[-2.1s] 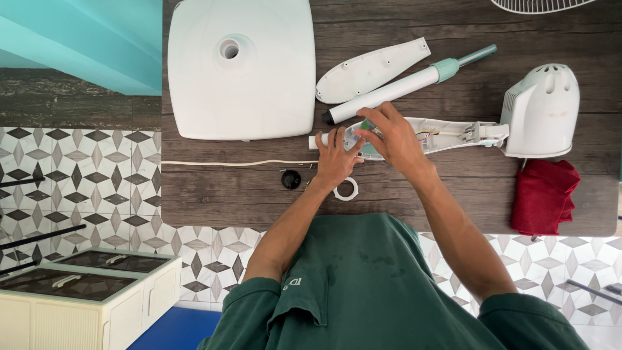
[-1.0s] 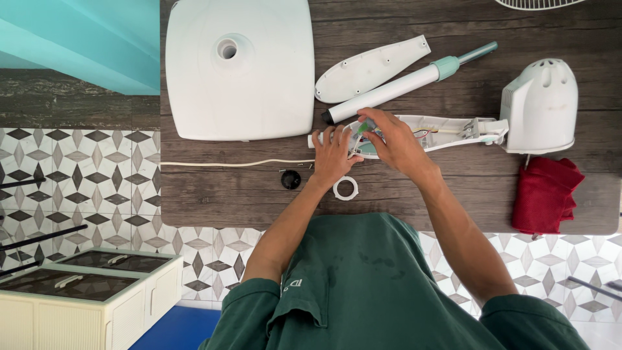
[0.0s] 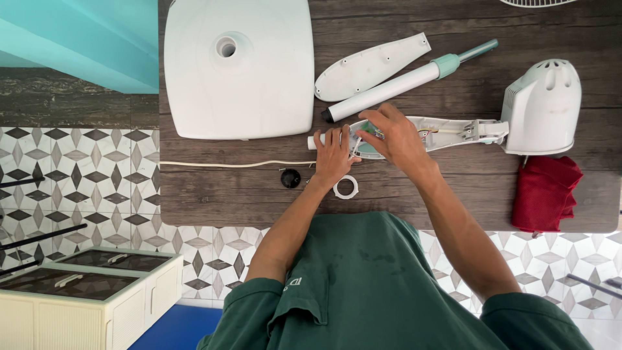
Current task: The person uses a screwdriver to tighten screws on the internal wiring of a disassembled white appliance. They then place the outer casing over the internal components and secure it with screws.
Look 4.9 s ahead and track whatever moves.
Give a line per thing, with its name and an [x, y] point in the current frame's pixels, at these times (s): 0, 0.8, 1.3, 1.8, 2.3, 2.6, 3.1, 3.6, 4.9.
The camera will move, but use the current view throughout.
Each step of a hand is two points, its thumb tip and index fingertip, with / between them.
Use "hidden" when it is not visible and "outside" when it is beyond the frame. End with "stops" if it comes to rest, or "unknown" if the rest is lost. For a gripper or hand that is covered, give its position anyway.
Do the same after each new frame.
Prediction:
right hand: [359, 133]/[362, 114] [353, 133]/[358, 114] [360, 136]/[351, 110] [352, 135]/[357, 115] [364, 135]/[351, 106] [360, 136]/[353, 113] stops

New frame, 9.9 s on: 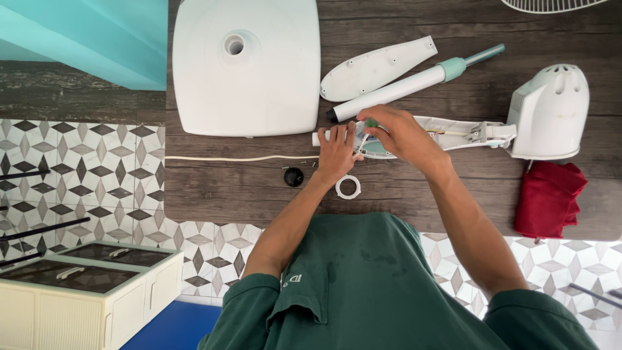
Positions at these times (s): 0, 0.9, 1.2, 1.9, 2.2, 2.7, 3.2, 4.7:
green-handled screwdriver: [369, 125] [369, 122] [370, 121] [366, 126] [366, 124] [370, 124] [382, 119] [437, 126]
left hand: [363, 158]/[353, 122] [362, 160]/[351, 123] [363, 160]/[352, 122] [362, 160]/[351, 124] [362, 161]/[350, 123] [361, 161]/[350, 123] [362, 160]/[350, 122] [361, 158]/[355, 137]
right hand: [368, 132]/[361, 115] [360, 125]/[364, 104] [372, 127]/[364, 98] [364, 134]/[359, 113] [362, 132]/[365, 112] [363, 127]/[373, 106] [376, 123]/[384, 101] [435, 126]/[450, 109]

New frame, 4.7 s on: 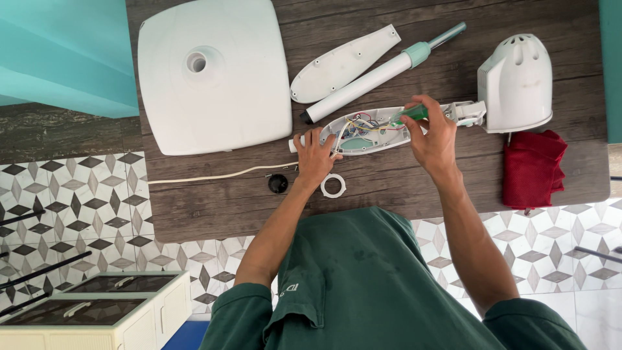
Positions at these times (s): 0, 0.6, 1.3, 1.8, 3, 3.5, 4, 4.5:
green-handled screwdriver: [403, 117] [398, 120] [388, 121] [382, 115] [390, 106] [352, 118] [345, 121] [345, 118]
right hand: [402, 116]/[413, 98] [398, 120]/[406, 105] [390, 126]/[392, 111] [376, 120]/[379, 105] [389, 103]/[403, 84] [348, 121]/[353, 99] [340, 127]/[342, 105] [341, 123]/[345, 101]

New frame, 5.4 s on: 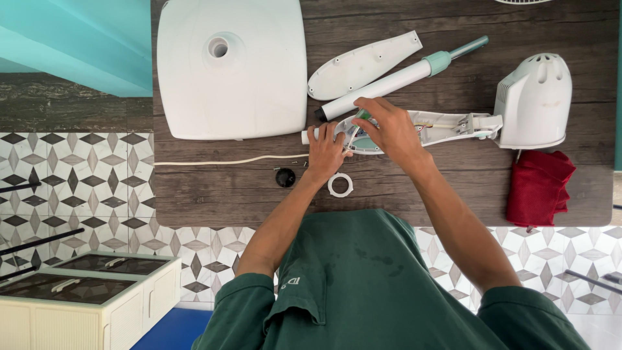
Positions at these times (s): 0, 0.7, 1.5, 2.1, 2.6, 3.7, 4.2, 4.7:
green-handled screwdriver: [362, 118] [367, 119] [405, 159] [389, 176] [381, 173] stops
right hand: [354, 122]/[357, 102] [358, 121]/[368, 102] [438, 153]/[448, 150] [413, 168]/[427, 171] [401, 165]/[414, 167] [380, 154]/[411, 109] [377, 165]/[396, 110] [377, 161]/[396, 108]

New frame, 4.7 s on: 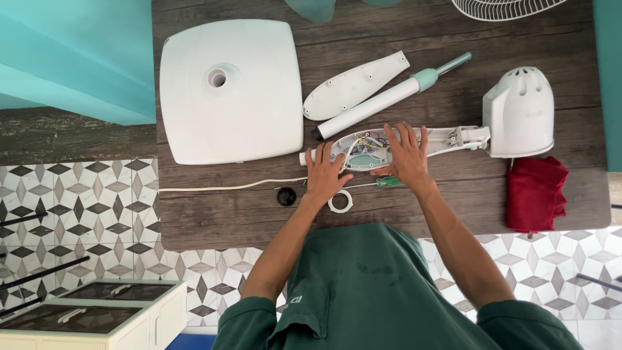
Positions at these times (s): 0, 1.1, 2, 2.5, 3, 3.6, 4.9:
white tapered casing cover: [355, 86] [355, 86] [355, 86] [357, 88] [359, 90] [358, 95] [380, 118]
left hand: [352, 178]/[342, 157] [349, 149]/[353, 142] [326, 121]/[321, 111] [339, 111]/[323, 80] [343, 116]/[321, 82] [323, 106]/[322, 96] [336, 135]/[337, 133]
right hand: [372, 177]/[387, 125] [368, 177]/[380, 131] [367, 176]/[381, 143] [367, 178]/[383, 149] [367, 178]/[384, 150] [371, 180]/[386, 150] [371, 175]/[389, 145]

